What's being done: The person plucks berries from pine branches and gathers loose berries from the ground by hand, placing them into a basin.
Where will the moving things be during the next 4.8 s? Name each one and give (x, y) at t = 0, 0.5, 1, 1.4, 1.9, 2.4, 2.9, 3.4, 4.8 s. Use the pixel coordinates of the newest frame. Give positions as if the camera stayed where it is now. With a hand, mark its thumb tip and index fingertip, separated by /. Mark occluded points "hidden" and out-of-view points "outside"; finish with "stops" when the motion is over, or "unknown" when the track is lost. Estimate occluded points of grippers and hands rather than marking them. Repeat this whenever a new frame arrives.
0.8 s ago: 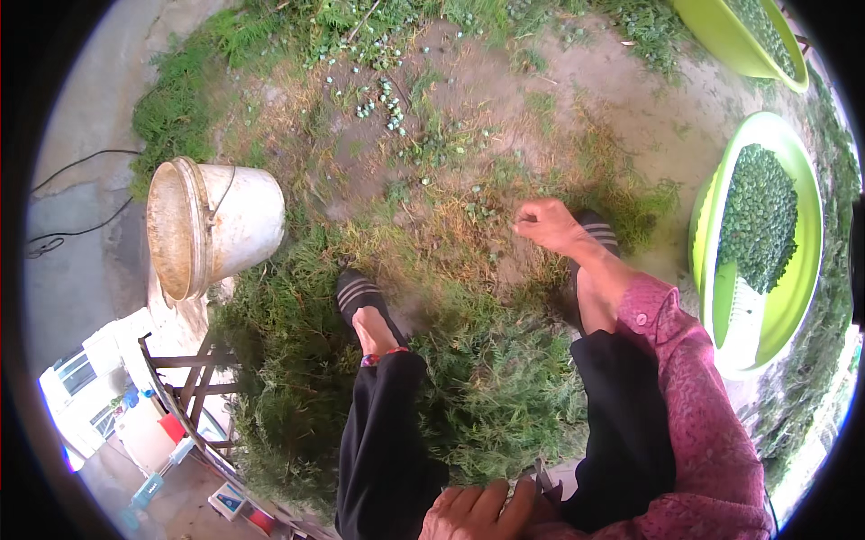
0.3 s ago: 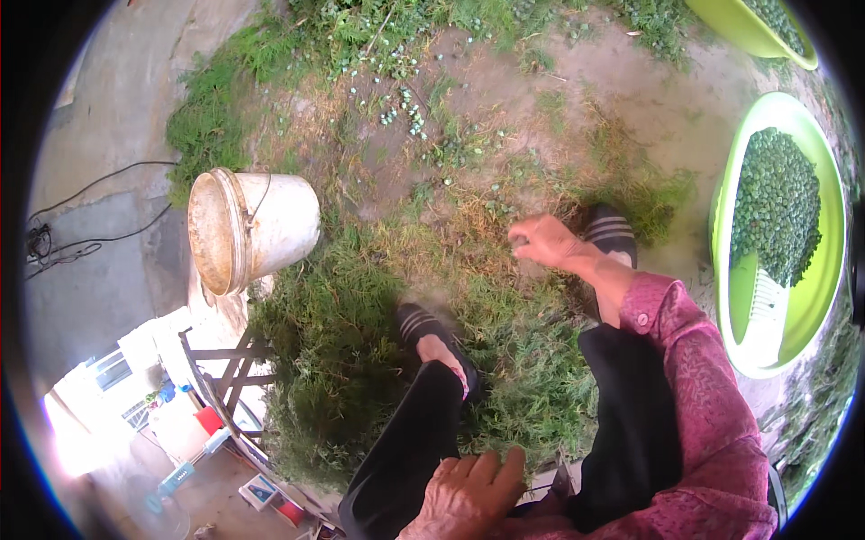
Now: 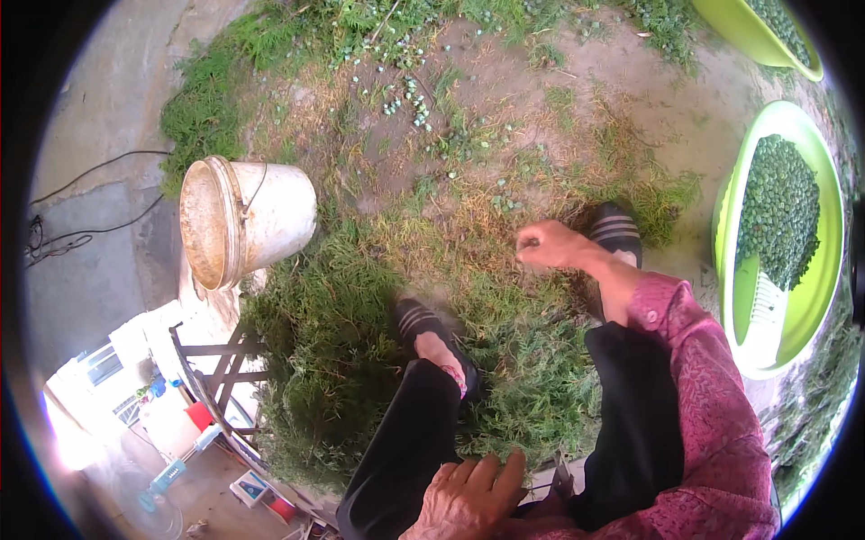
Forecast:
small bunch of green berries: (530, 243) (511, 243) (506, 310) (485, 455) (566, 534) hidden hidden hidden hidden
left hand: (517, 490)/(516, 460) (507, 497)/(509, 466) (483, 501)/(482, 471) (477, 492)/(441, 472) outside (548, 478)/(554, 465) (532, 462)/(540, 447) (524, 460)/(519, 437) outside/(438, 538)
right hand: (522, 256)/(522, 250) (514, 251)/(511, 243) (512, 265)/(520, 261) (502, 447)/(506, 434) (581, 533)/(584, 530) unknown

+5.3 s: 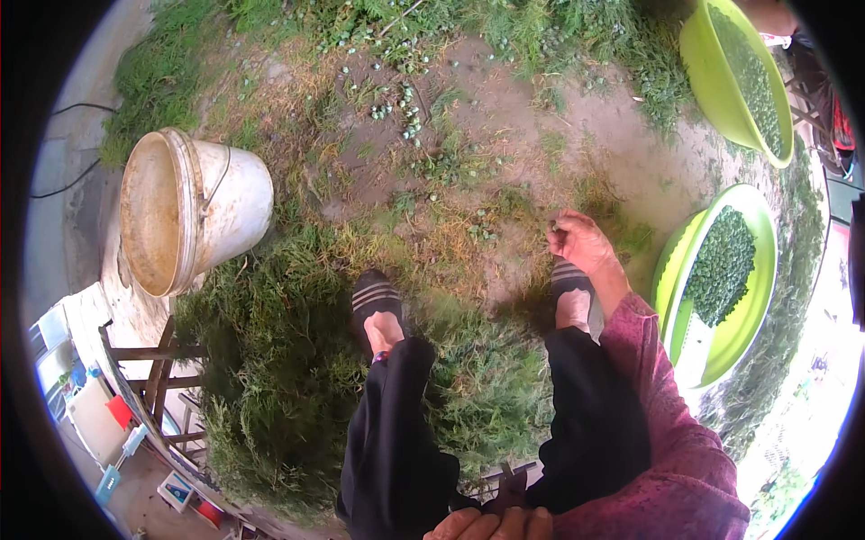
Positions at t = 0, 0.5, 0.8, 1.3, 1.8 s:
small bunch of green berries: (553, 225) (547, 208) (544, 203) (538, 193) (540, 191)
right hand: (561, 216)/(555, 217) (538, 211)/(542, 210) (540, 198)/(541, 195) (530, 197)/(533, 188) (563, 169)/(533, 176)

